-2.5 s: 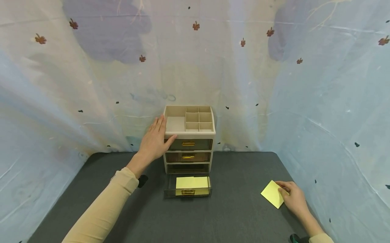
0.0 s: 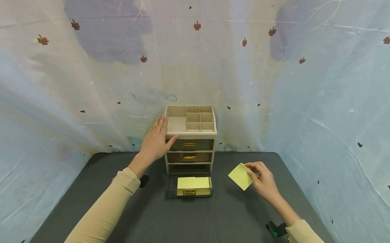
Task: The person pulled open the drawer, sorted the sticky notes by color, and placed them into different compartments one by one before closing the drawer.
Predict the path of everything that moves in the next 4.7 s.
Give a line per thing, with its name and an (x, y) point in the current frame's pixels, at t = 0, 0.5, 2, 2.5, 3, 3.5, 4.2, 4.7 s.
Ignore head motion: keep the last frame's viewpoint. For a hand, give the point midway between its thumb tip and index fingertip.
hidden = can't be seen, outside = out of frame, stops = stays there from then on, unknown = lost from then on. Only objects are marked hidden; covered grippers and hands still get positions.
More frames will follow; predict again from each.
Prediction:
yellow sticky note pad: (241, 176) (231, 173) (199, 174) (188, 178) (179, 181) (177, 183) stops
right hand: (244, 169) (233, 166) (200, 168) (189, 171) (179, 175) (175, 179) stops

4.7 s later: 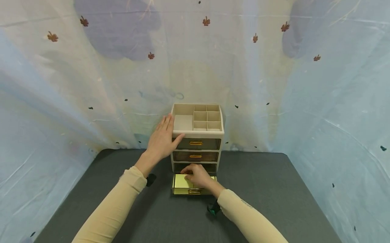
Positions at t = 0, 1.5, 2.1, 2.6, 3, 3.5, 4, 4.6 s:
right hand: (180, 176) (185, 174) (188, 184) (184, 203) (186, 200) (189, 196) (189, 195) (188, 192)

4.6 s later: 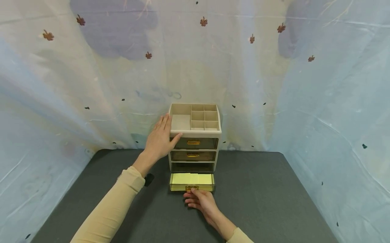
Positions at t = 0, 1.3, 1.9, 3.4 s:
translucent drawer with gold handle: (192, 182) (192, 174) (192, 170) (193, 167)
right hand: (185, 191) (185, 181) (186, 176) (187, 168)

